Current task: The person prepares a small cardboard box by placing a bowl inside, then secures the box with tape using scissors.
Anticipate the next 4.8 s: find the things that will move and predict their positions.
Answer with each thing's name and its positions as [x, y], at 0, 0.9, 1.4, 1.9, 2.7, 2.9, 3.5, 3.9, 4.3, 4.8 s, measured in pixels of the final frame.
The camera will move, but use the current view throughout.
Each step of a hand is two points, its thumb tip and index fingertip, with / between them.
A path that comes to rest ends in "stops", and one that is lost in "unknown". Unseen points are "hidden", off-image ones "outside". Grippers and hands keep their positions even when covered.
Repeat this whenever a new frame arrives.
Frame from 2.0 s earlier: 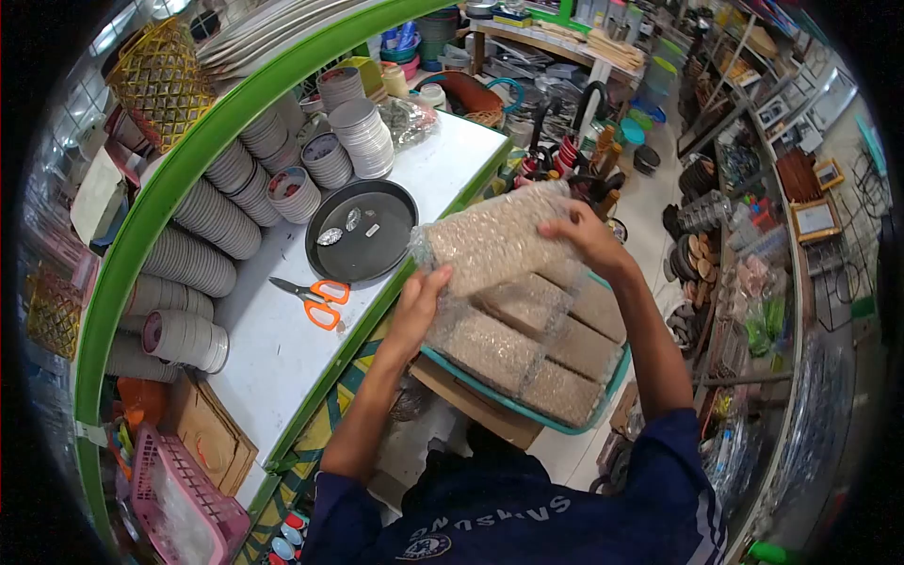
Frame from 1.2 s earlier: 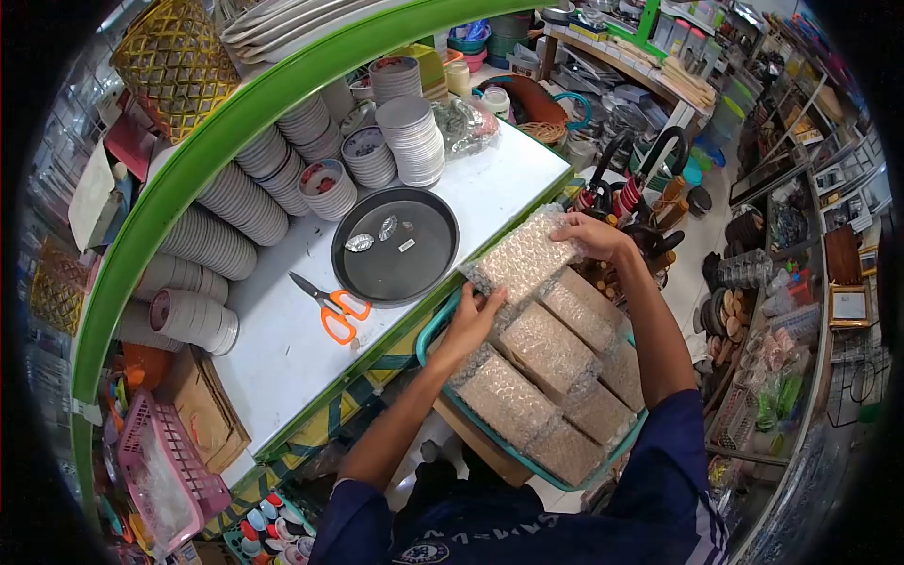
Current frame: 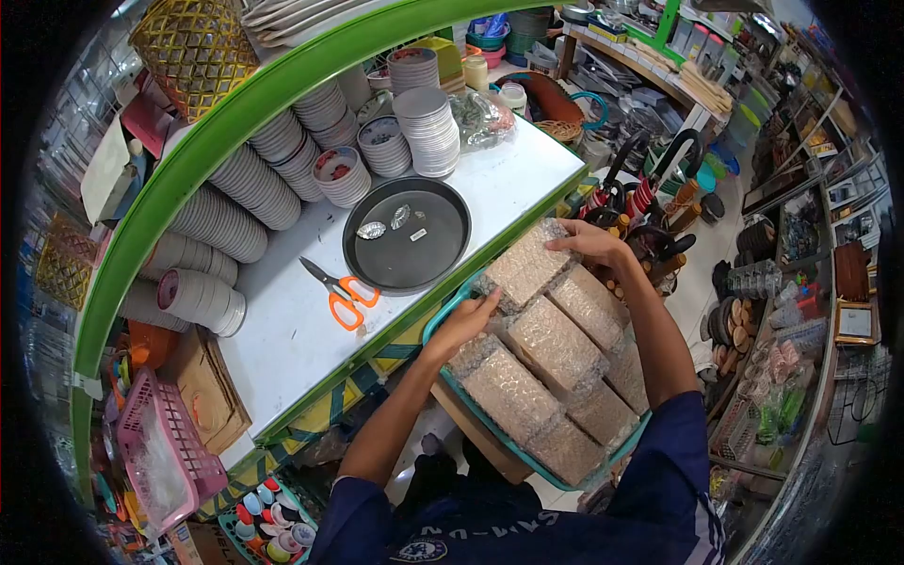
small brown cardboard box: [206, 393] [206, 393] [206, 393] [206, 392] [225, 384] [241, 383] [252, 377] [261, 364] [270, 354] [260, 357]
left hand: [497, 290]/[492, 320] [365, 380]/[378, 367] [260, 429]/[262, 425] [217, 424]/[206, 414] [221, 426]/[211, 416] [220, 426]/[210, 415] [224, 427]/[191, 416] [247, 390]/[237, 383] [265, 398]/[227, 381] [257, 401]/[229, 371]
right hand: [545, 246]/[544, 229] [464, 320]/[463, 317] [268, 416]/[267, 411] [218, 411]/[227, 384] [250, 383]/[243, 363] [260, 371]/[256, 357] [270, 349]/[278, 345] [253, 370]/[274, 307] [270, 375]/[297, 308] [269, 381]/[279, 326]

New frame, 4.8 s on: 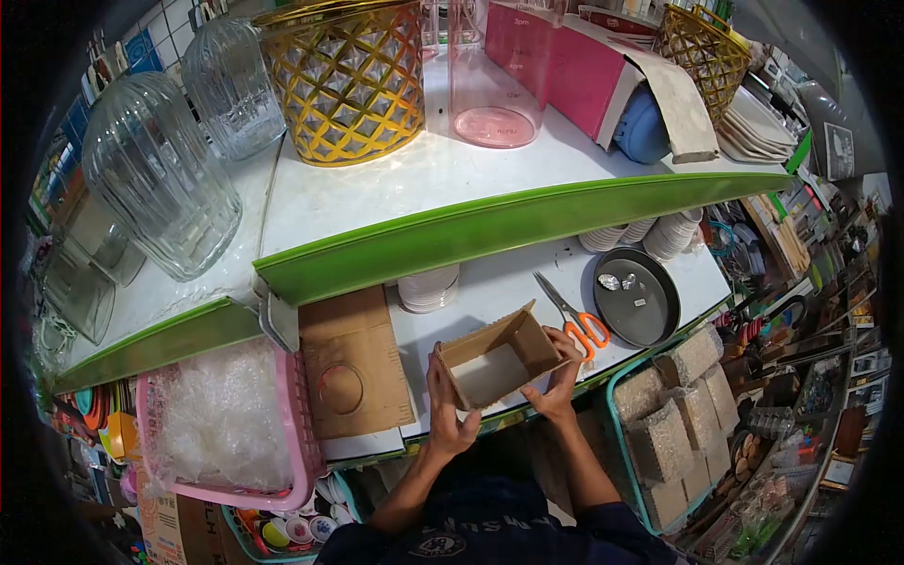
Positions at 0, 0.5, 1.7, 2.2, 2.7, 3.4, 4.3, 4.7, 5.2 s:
roll of clear tape: [339, 388] [339, 388] [339, 388] [339, 388] [339, 388] [340, 387] [417, 401] [462, 417] [455, 417]
left hand: [479, 405]/[442, 359] [474, 408]/[456, 371] [465, 390]/[448, 359] [467, 388]/[449, 358] [474, 388]/[452, 357] [377, 410]/[369, 384] [433, 435]/[420, 414] [478, 455]/[468, 434] [476, 454]/[473, 433]
right hand: [517, 389]/[556, 338] [524, 388]/[544, 341] [542, 382]/[542, 348] [540, 362]/[543, 347] [526, 362]/[527, 337] [534, 350]/[537, 330] [535, 372]/[551, 340] [484, 448]/[476, 407] [473, 451]/[463, 425]

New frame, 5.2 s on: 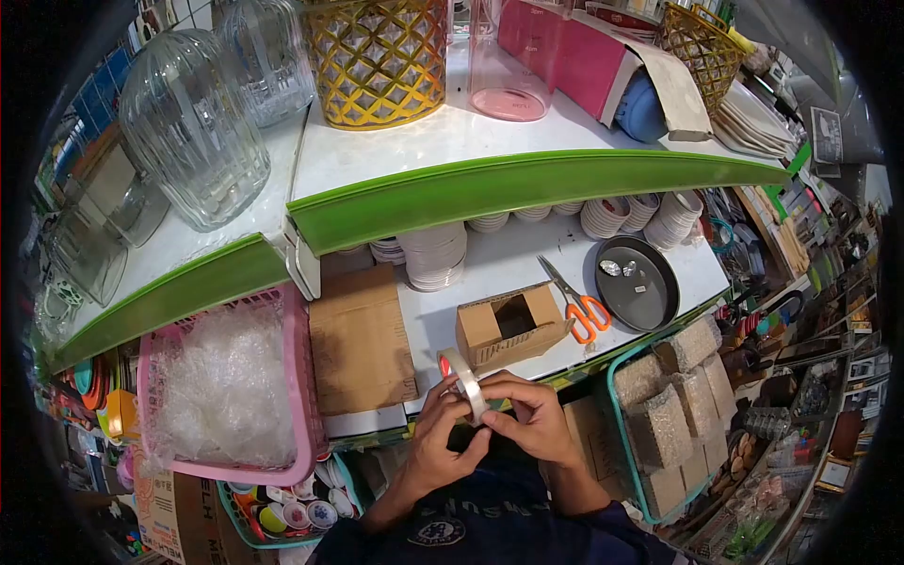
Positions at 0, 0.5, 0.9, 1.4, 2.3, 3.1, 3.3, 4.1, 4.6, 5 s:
roll of clear tape: [462, 386] [460, 388] [461, 390] [464, 394] [454, 402] [453, 406] [447, 410] [457, 410] stops
left hand: [482, 424]/[479, 402] [488, 419]/[481, 408] [491, 418]/[480, 415] [492, 419]/[484, 414] [479, 427]/[470, 425] [478, 431]/[466, 429] [464, 438]/[459, 431] [473, 422]/[458, 380] stops
right hand: [479, 420]/[471, 392] [480, 421]/[470, 402] [481, 421]/[475, 406] [485, 425]/[475, 410] [490, 418]/[487, 403] [493, 396]/[496, 387] [491, 393]/[493, 389] [483, 410]/[486, 402] [482, 419]/[485, 411] [486, 422]/[485, 412]

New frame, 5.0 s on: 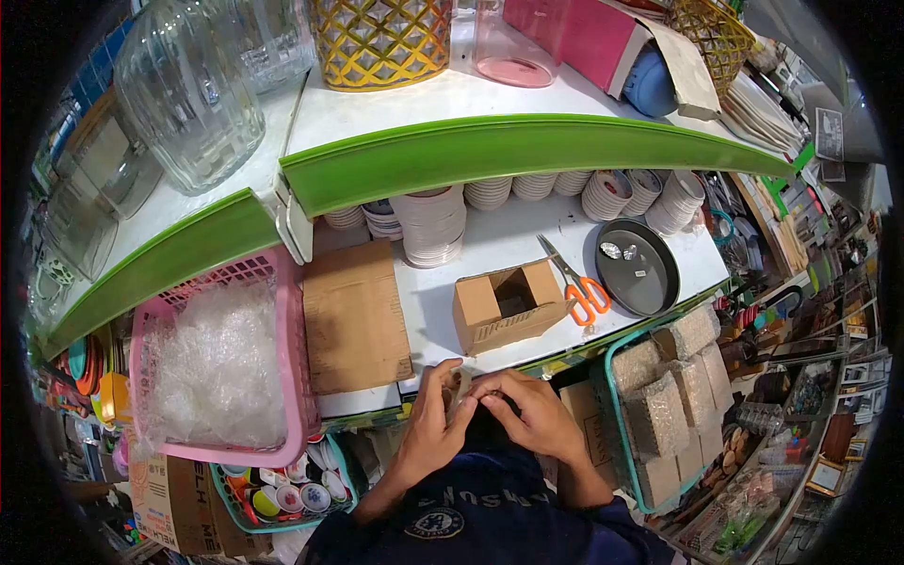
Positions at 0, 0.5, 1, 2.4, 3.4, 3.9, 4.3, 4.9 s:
roll of clear tape: [456, 391] [447, 392] [445, 383] [431, 373] [426, 372] [358, 334] [350, 328] [350, 329]
orange-handled scissors: [576, 281] [576, 281] [571, 277] [513, 400] [515, 401] [619, 315] [577, 311] [567, 299]
left hand: [468, 396]/[456, 362] [461, 399]/[464, 395] [453, 396]/[455, 393] [415, 368]/[420, 369] [425, 381]/[427, 369] [420, 376]/[392, 319] [417, 373]/[391, 317] [481, 411]/[445, 340]
right hand: [483, 402]/[482, 392] [607, 306]/[601, 314] [577, 299]/[587, 289] [540, 428]/[525, 380] [550, 426]/[529, 386] [612, 337]/[629, 314] [580, 327]/[590, 307] [577, 315]/[583, 295]

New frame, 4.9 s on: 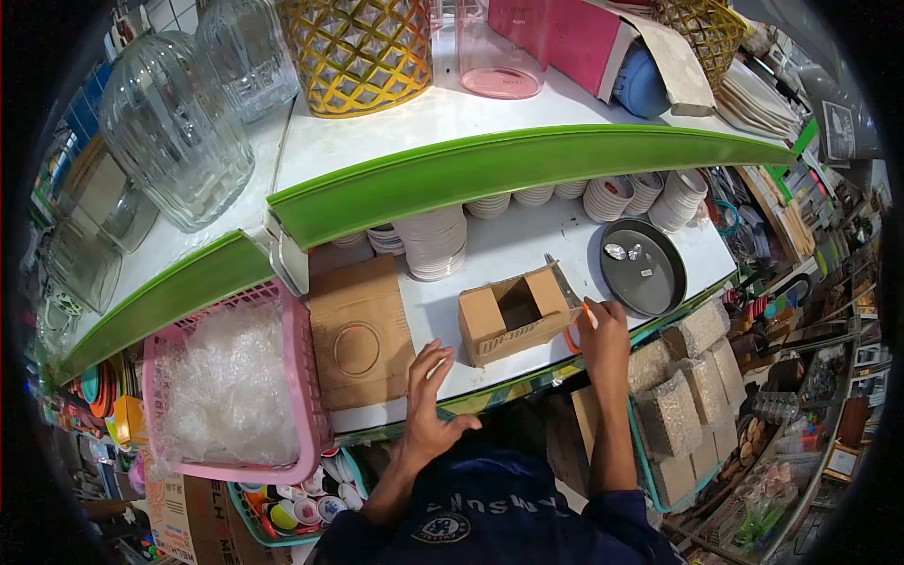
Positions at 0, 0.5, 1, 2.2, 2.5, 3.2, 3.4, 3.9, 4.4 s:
small brown cardboard box: [514, 316] [514, 316] [514, 316] [498, 343] stops
left hand: [489, 423]/[450, 355] [510, 430]/[475, 354] [506, 396]/[468, 332] [461, 368]/[447, 338] [462, 368]/[447, 340] [462, 366]/[449, 344] [462, 367]/[451, 348] [465, 371]/[457, 358] [471, 374]/[458, 362]
right hand: [583, 320]/[588, 300] [516, 408]/[512, 385] [531, 381]/[534, 369] [548, 349]/[579, 305] [548, 349]/[579, 306] [547, 350]/[567, 304] [546, 351]/[562, 303] [547, 351]/[559, 305] [535, 343]/[540, 321]

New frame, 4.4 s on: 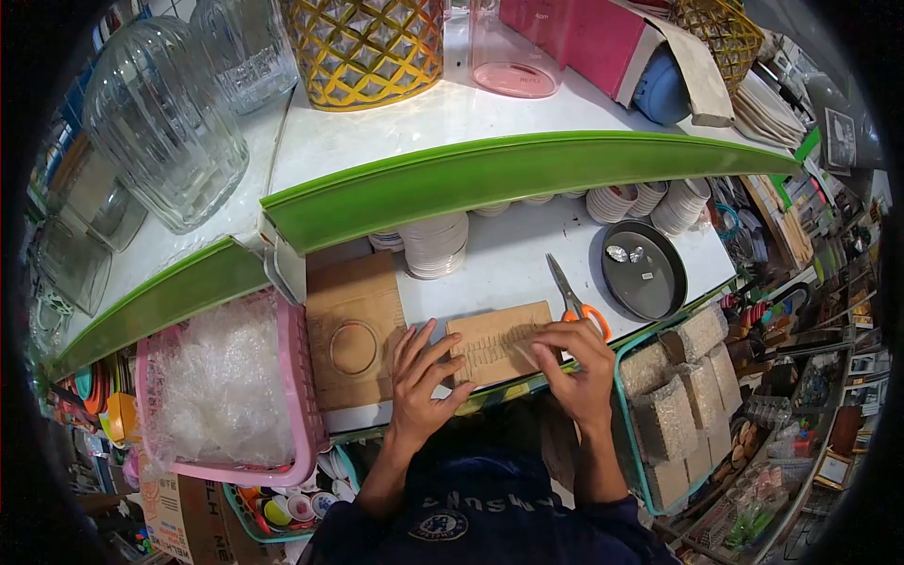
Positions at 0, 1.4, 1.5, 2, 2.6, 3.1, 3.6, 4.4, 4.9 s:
small brown cardboard box: [499, 343] [493, 347] [492, 347] [490, 349] [491, 347] [492, 351] [494, 352] [491, 348] [498, 368]
left hand: [471, 378]/[457, 366] [477, 392]/[462, 359] [476, 392]/[462, 361] [477, 392]/[464, 363] [476, 390]/[465, 365] [475, 389]/[470, 362] [480, 394]/[473, 367] [462, 374]/[451, 354] [424, 337]/[439, 336]
right hand: [538, 349]/[544, 326] [468, 343]/[469, 333] [466, 343]/[471, 334] [466, 332]/[470, 311] [464, 337]/[465, 304] [463, 333]/[466, 304] [467, 328]/[467, 304] [553, 300]/[553, 281] [550, 363]/[531, 331]

